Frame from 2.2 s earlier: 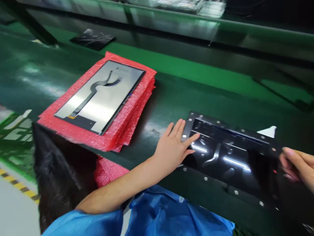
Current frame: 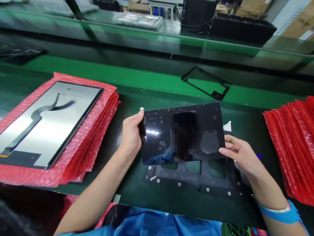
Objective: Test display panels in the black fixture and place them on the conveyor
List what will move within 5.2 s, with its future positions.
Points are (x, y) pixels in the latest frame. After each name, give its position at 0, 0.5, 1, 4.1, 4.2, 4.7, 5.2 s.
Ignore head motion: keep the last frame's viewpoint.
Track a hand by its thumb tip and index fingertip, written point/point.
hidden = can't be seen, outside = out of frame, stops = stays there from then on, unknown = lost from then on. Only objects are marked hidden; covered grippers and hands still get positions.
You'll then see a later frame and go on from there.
display panel with flex cable: (183, 133) (92, 42) (87, 73) stops
display panel with flex cable: (49, 123) (49, 123) (49, 123) (10, 160) (130, 161) (177, 164) (151, 145)
thin black bezel frame: (206, 83) (206, 83) (193, 86) (194, 172) stops
left hand: (146, 108)/(146, 120) (139, 114)/(149, 111) (164, 136)/(166, 124) outside (106, 182)/(97, 167) (163, 180)/(156, 164) (144, 160)/(136, 135)
right hand: (218, 150)/(219, 143) (157, 74)/(168, 76) (164, 79)/(167, 78) (195, 200)/(189, 205) (194, 179)/(190, 182) (213, 162)/(210, 164) (259, 157)/(259, 160)

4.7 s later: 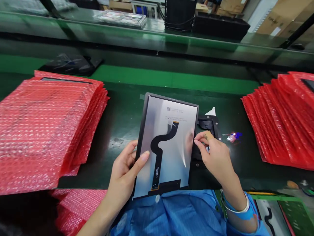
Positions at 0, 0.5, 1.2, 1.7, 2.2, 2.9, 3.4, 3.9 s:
display panel with flex cable: (167, 146) (142, 130) (216, 131) (203, 142) (202, 143) (204, 142) (200, 143) (187, 140)
left hand: (153, 154)/(147, 146) (134, 139)/(125, 121) (149, 137)/(152, 110) (156, 147)/(150, 121) (159, 154)/(152, 122) unknown
right hand: (198, 140)/(196, 142) (238, 135)/(239, 138) (223, 139)/(215, 126) (216, 132)/(218, 129) (211, 134)/(216, 129) (212, 131)/(217, 126) (216, 132)/(218, 130) (218, 119)/(225, 131)

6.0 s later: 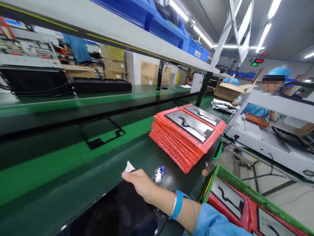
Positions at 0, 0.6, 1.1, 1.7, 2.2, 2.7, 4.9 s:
display panel with flex cable: (113, 215) outside outside hidden hidden hidden hidden
thin black bezel frame: (102, 132) (102, 132) (102, 132) (102, 132) (37, 172) (118, 215) outside
right hand: (118, 169)/(133, 184) (112, 209)/(117, 206) (119, 192)/(124, 193) outside (44, 181)/(56, 170) (157, 207)/(138, 205) unknown

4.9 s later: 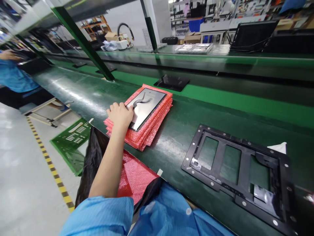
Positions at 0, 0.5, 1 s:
display panel with flex cable: (144, 108) (127, 93) (162, 112)
pink bubble wrap sheet: (140, 117) (129, 97) (127, 172)
left hand: (131, 106)/(125, 107) (113, 97)/(108, 105) (154, 122)/(147, 111)

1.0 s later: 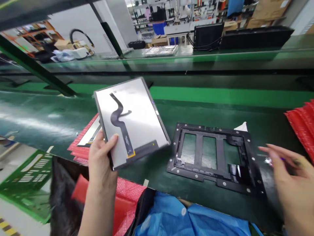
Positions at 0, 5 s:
display panel with flex cable: (132, 122) (205, 148)
left hand: (124, 135)/(115, 125) (181, 145)/(187, 138)

